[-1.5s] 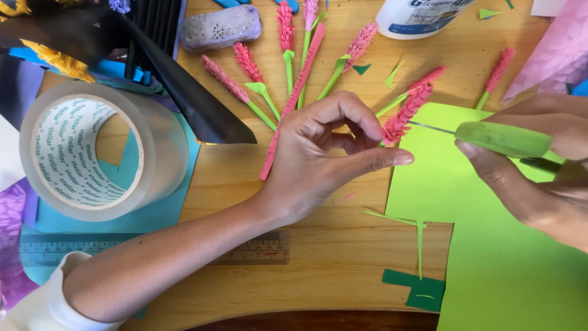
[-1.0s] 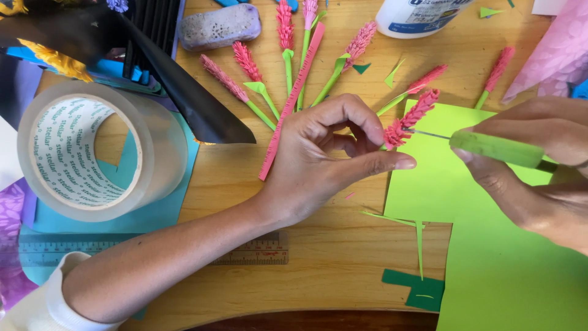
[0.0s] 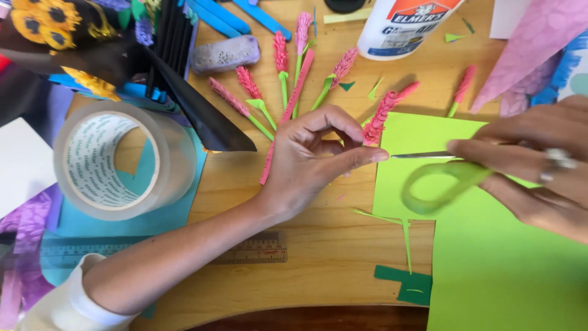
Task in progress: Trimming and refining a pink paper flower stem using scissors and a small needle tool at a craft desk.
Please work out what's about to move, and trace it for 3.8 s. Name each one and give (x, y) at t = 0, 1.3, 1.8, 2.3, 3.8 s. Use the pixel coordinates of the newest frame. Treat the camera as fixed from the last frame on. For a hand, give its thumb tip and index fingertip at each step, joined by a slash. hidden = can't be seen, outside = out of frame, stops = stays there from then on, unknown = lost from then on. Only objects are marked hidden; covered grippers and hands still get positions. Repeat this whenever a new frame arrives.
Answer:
green-handled scissors: (450, 165) (438, 174) stops
pink paper flower with green stem: (374, 131) (372, 131) (363, 128) (381, 147) (375, 150)
left hand: (381, 159)/(363, 144) (376, 160)/(370, 138) (372, 155)/(364, 132) (377, 172)/(380, 155) (367, 157)/(367, 145)
right hand: (474, 178)/(454, 146) outside unknown

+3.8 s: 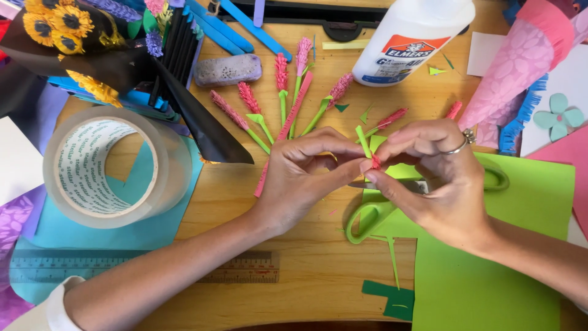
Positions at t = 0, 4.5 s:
Elmer's glue bottle: (412, 41) (439, 44)
right hand: (371, 176)/(396, 141) (484, 18)/(463, 21)

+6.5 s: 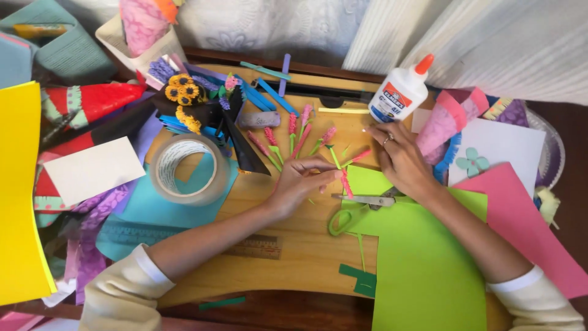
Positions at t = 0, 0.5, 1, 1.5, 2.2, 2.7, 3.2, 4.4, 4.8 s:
left hand: (340, 177)/(340, 170) (338, 175)/(338, 167) (335, 174)/(339, 169) (334, 173)/(337, 168) (334, 173)/(338, 171) (334, 178)/(338, 175) (336, 180)/(338, 175) (340, 184)/(338, 180) (348, 187)/(346, 181)
right hand: (386, 149)/(367, 132) (389, 149)/(369, 128) (369, 183)/(351, 175) (365, 176)/(348, 168) (364, 187)/(360, 164) (348, 195)/(359, 168) (355, 193)/(365, 166) (350, 195)/(358, 172) (344, 195)/(354, 174)

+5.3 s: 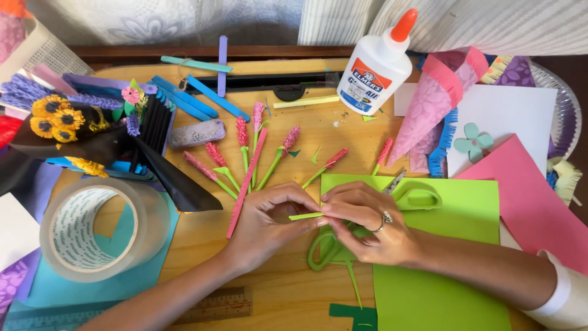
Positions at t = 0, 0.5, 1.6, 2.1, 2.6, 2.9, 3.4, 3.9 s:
pink paper flower with green stem: (320, 214) (315, 211) (340, 193) (334, 194) (333, 200) (334, 203) stops
black paper cone bouquet of sunflowers: (180, 182) (180, 182) (180, 182) (180, 182) (180, 182) (180, 182) (146, 206) (95, 240)
right hand: (326, 216)/(327, 207) (332, 214)/(322, 212) (338, 197)/(337, 172) (336, 198)/(333, 172) (334, 204)/(333, 184) (334, 206)/(335, 187) stops

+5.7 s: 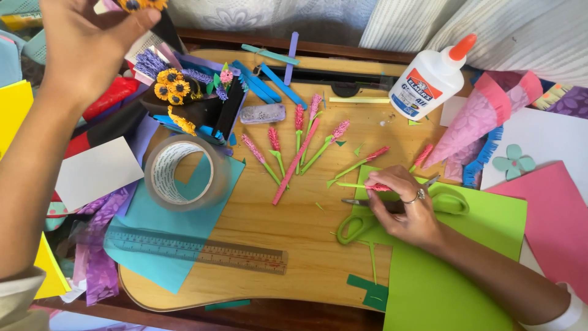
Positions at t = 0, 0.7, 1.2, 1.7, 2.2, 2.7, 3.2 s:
pink paper flower with green stem: (369, 187) (370, 186) (422, 170) (421, 165) (420, 160) (422, 157) (369, 52)
black paper cone bouquet of sunflowers: (142, 11) (166, 53) stops
left hand: (155, 14)/outside (208, 92)/(211, 79) (404, 187)/(403, 157) (411, 176)/(409, 149) (414, 168)/(413, 149) (410, 162)/(407, 153) (351, 72)/(364, 73)
right hand: (368, 190)/(374, 172) (369, 188)/(374, 170) (422, 163)/(430, 159) (426, 168)/(426, 164) (427, 165)/(445, 168) (426, 164)/(459, 161) (488, 185)/outside

